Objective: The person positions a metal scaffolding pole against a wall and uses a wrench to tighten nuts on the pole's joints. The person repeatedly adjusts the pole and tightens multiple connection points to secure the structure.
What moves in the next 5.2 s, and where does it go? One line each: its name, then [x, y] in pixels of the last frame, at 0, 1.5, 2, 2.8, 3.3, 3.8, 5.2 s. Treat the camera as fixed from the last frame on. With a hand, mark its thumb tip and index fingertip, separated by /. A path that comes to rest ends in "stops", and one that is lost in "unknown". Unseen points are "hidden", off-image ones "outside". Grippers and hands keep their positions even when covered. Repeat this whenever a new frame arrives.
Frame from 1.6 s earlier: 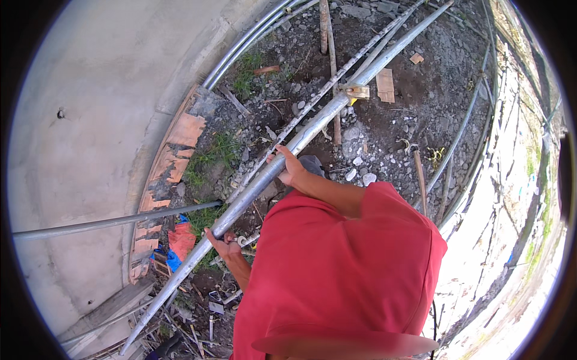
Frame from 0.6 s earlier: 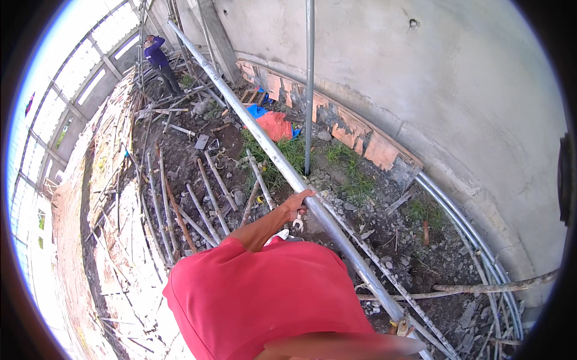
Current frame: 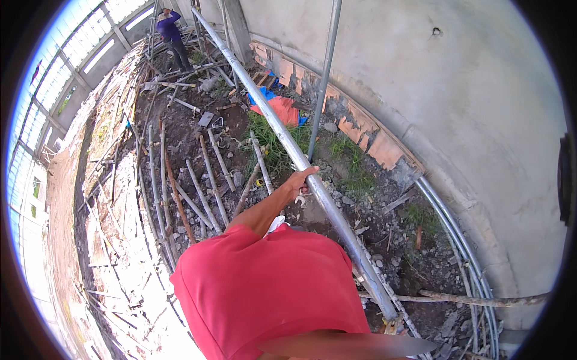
long metal scaffolding pole with a rusty end: [316, 184] [301, 181] [294, 151] [271, 125] [320, 177] [347, 178] [299, 123]
silver combination wrench: [300, 194] [272, 169] [275, 151] [254, 124] [219, 108] [342, 136] [277, 116]
left hand: [316, 167]/[316, 175] [284, 145]/[287, 153] [285, 126]/[290, 137] [261, 103]/[265, 112] [245, 91]/[245, 104] [328, 140]/[338, 128] [276, 122]/[277, 113]
right hand: [397, 301]/[390, 292] [404, 330]/[399, 324] [418, 312]/[413, 307] [392, 268]/[385, 265] [363, 220]/[356, 213] [306, 126]/[310, 123] [412, 246]/[408, 240]

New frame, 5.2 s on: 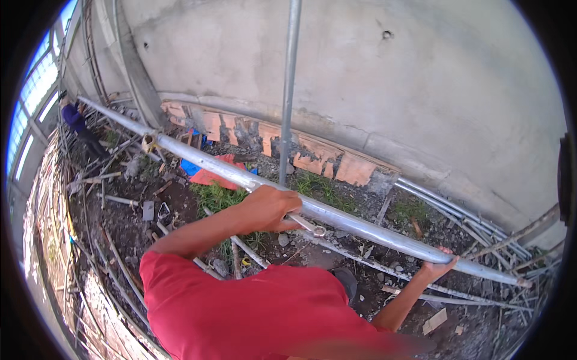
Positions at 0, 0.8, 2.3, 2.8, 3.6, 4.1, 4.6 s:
long metal scaffolding pole with a rusty end: [307, 205] [376, 140] hidden hidden hidden hidden hidden
silver combination wrench: [293, 217] [235, 115] [506, 27] [499, 27] [508, 34] [493, 20] [496, 11]
left hand: [296, 226]/[291, 213] [240, 94]/[257, 109] unknown
right hand: [458, 256]/[451, 253] [478, 211]/[462, 164] unknown

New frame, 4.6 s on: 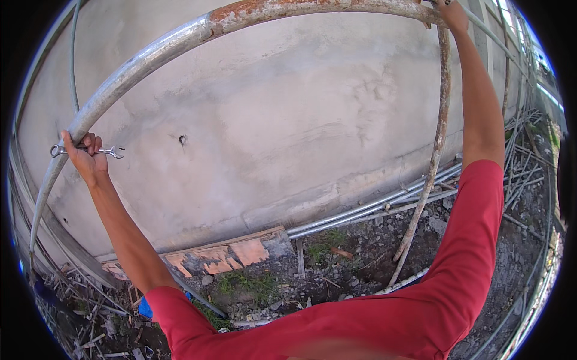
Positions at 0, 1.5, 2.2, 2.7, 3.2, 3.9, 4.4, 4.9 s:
long metal scaffolding pole with a rusty end: [106, 94] [118, 61] [126, 49] [162, 25] [206, 4] [210, 3] [202, 3] [198, 5]
silver combination wrench: [87, 150] [83, 133] [143, 99] [175, 73] [202, 56] [176, 58] [180, 50] [182, 48]
left hand: [65, 130]/[78, 137] [62, 108]/[72, 116] [133, 63]/[151, 62] unknown
right hand: [440, 1]/[449, 4] [301, 2]/outside outside unknown

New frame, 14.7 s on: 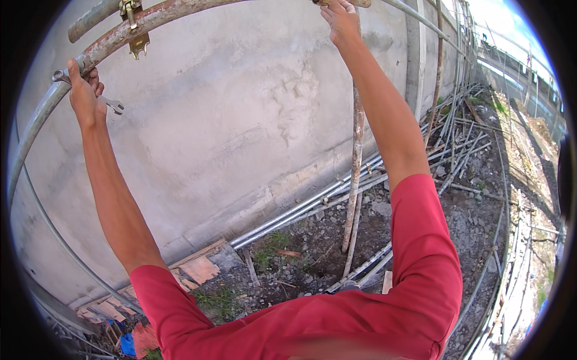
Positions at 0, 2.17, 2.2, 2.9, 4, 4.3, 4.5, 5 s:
long metal scaffolding pole with a rusty end: [88, 58] [100, 42] [100, 43] [100, 40] [107, 35] [112, 31] [112, 30] [120, 23]
silver combination wrench: [89, 92] hidden hidden hidden hidden outside stops
left hand: [73, 59]/[89, 63] outside outside outside outside outside outside outside
right hand: [328, 0]/outside outside outside outside/[304, 5] outside/[308, 3] outside/[297, 2] stops

